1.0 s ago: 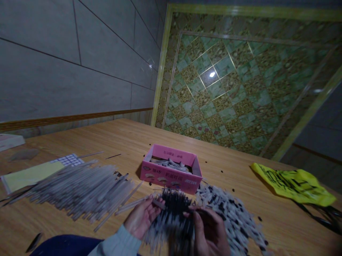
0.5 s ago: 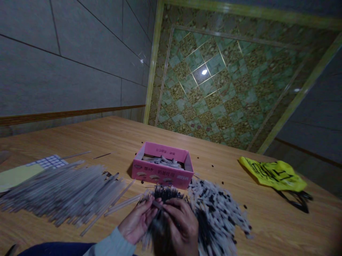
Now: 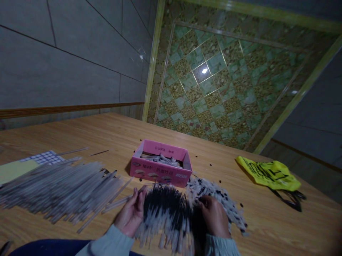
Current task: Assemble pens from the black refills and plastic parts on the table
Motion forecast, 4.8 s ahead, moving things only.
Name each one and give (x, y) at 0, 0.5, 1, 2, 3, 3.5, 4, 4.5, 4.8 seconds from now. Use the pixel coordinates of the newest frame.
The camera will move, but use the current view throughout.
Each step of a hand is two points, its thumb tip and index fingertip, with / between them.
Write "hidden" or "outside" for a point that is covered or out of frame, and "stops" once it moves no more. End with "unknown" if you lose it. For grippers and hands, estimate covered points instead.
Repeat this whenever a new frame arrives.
translucent pen barrel: (142, 190) (145, 193) (151, 195) (151, 198) (149, 196) (151, 197) (150, 197) (152, 199) (152, 199)
black pen refill: hidden hidden (175, 198) (167, 205) (166, 202) (167, 204) (166, 204) (168, 205) hidden
left hand: (138, 195)/(142, 185) (143, 194)/(144, 191) (147, 194)/(147, 193) (152, 193)/(149, 194) (149, 192)/(147, 193) (150, 192)/(147, 195) (152, 191)/(147, 194) stops
right hand: (203, 202)/(200, 200) (206, 211)/(199, 209) (181, 198)/(180, 196) (169, 209)/(168, 206) (170, 203)/(169, 200) (167, 207)/(167, 203) (168, 207)/(166, 205) (171, 202)/(167, 216) (169, 204)/(167, 217)

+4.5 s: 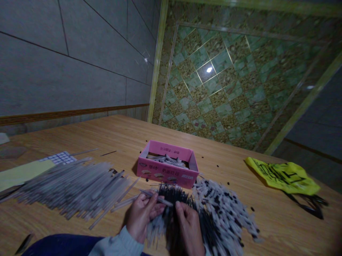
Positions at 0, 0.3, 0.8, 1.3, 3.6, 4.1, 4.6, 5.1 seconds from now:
translucent pen barrel: (159, 199) (159, 200) (158, 199) (158, 200) hidden hidden (172, 207) (174, 208)

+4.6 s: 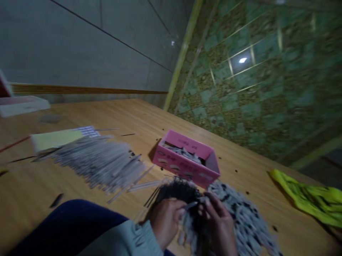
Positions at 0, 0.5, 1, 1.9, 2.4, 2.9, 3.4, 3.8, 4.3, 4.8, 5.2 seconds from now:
translucent pen barrel: (190, 206) (192, 208) (191, 212) (202, 160) hidden hidden hidden hidden hidden hidden hidden
translucent pen barrel: (144, 186) (144, 186) (144, 186) (151, 180) (154, 177) (157, 176) (160, 175) (174, 190) (172, 189) (170, 188) (177, 196)
black pen refill: hidden hidden hidden hidden hidden hidden hidden (206, 226) (194, 239) (193, 243) (197, 246)
small plastic pen cap: (203, 200) (203, 204) (201, 210) hidden hidden hidden hidden hidden hidden hidden hidden
right hand: (209, 202)/(209, 196) (203, 206)/(202, 200) (198, 207)/(198, 205) (213, 153)/(212, 152) (224, 222)/(223, 222) (226, 242)/(222, 235) (226, 242)/(225, 236) (210, 213)/(208, 219) (197, 235)/(192, 234) (194, 237)/(191, 234) (197, 231)/(193, 229)

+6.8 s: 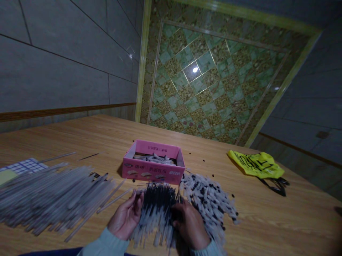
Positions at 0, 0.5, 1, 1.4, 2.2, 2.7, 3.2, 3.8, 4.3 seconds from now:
translucent pen barrel: (138, 193) (138, 192) (139, 192) (139, 193) (140, 193) (142, 194) (147, 200) stops
left hand: (135, 198)/(136, 192) (135, 198)/(136, 192) (136, 199)/(137, 192) (136, 198)/(137, 192) (138, 198)/(138, 192) (139, 198)/(139, 194) (150, 198)/(148, 199) (152, 198)/(148, 201) (153, 199)/(146, 200)
right hand: (180, 224)/(173, 209) (170, 234)/(174, 222) (168, 243)/(172, 228) (174, 242)/(166, 236) (197, 217)/(193, 214) (192, 220)/(187, 215) (165, 211)/(167, 206) (163, 213)/(163, 210) (165, 212)/(163, 211)

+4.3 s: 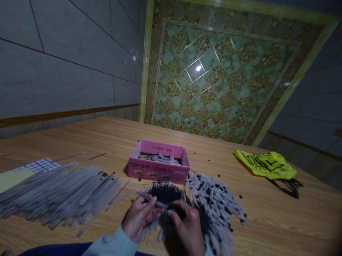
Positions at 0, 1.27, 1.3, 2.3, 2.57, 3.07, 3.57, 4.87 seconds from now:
translucent pen barrel: (154, 201) (154, 201) (154, 201) (153, 201) (154, 202) (150, 196) (157, 200) (170, 208)
left hand: (159, 198)/(152, 199) (160, 198)/(153, 198) (160, 198)/(152, 198) (160, 199)/(152, 199) (160, 200)/(153, 200) (153, 194)/(155, 195) (160, 199)/(163, 200) (166, 212)/(171, 208)
right hand: (171, 211)/(168, 211) (172, 206)/(173, 222) (171, 207)/(172, 219) (169, 211)/(171, 216) (169, 209)/(174, 225) (189, 196)/(187, 202) (196, 198)/(192, 194) (190, 193)/(187, 199)

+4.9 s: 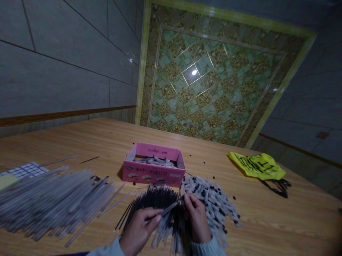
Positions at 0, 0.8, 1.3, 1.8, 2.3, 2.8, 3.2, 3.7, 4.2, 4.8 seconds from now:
translucent pen barrel: (165, 212) (164, 216) (165, 217) (174, 184) (169, 162) hidden hidden hidden hidden hidden
translucent pen barrel: (114, 205) (114, 205) (114, 205) (120, 201) (125, 199) (134, 198) (142, 197) (143, 199) stops
black pen refill: hidden hidden hidden hidden hidden hidden hidden hidden (167, 215) (159, 215)
small plastic pen cap: (183, 198) (176, 208) (174, 212) hidden hidden hidden hidden hidden hidden hidden
left hand: (161, 217)/(166, 212) (162, 218)/(166, 217) (161, 219)/(165, 222) (131, 198)/(136, 192) (117, 204)/(124, 201) unknown
right hand: (185, 196)/(182, 202) (175, 202)/(177, 209) (173, 205)/(175, 214) (189, 189)/(185, 189) (177, 162)/(177, 159) (186, 223)/(185, 216) (179, 224)/(171, 224) (174, 224)/(168, 228) (172, 225)/(167, 229) (170, 228)/(167, 224)

